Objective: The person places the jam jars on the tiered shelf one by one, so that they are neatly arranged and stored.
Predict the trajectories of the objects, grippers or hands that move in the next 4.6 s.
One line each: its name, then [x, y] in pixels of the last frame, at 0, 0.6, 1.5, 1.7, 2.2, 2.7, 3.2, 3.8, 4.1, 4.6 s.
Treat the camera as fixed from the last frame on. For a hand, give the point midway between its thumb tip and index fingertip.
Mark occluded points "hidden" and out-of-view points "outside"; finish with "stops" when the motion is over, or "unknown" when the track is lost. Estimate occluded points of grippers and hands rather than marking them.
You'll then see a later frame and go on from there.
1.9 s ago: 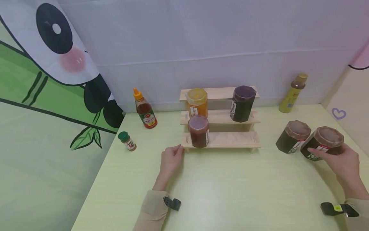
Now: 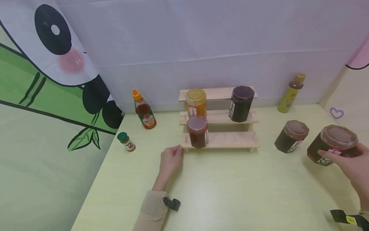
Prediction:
dark jam jar with red and white label: [323, 145] [321, 144] [256, 135] [245, 133] [228, 129] [223, 130] stops

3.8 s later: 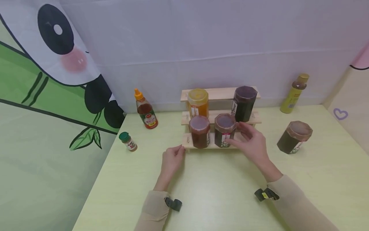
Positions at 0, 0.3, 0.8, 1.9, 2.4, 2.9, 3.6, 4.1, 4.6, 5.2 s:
dark jam jar with brownish lid: [295, 137] [295, 137] [295, 137] [295, 137] [295, 137] [295, 138] [294, 138] [291, 138] [287, 135] [271, 133]
right hand: [227, 131] [232, 132] [250, 131] [288, 129] [296, 130] [288, 139] [287, 142] [284, 142] [279, 139] [262, 134]

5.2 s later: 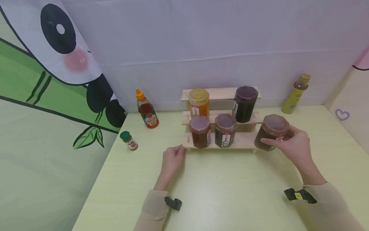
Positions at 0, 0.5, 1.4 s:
dark jam jar with brownish lid: [272, 133] [258, 132] [249, 131]
right hand: [263, 135] [249, 132] [241, 130]

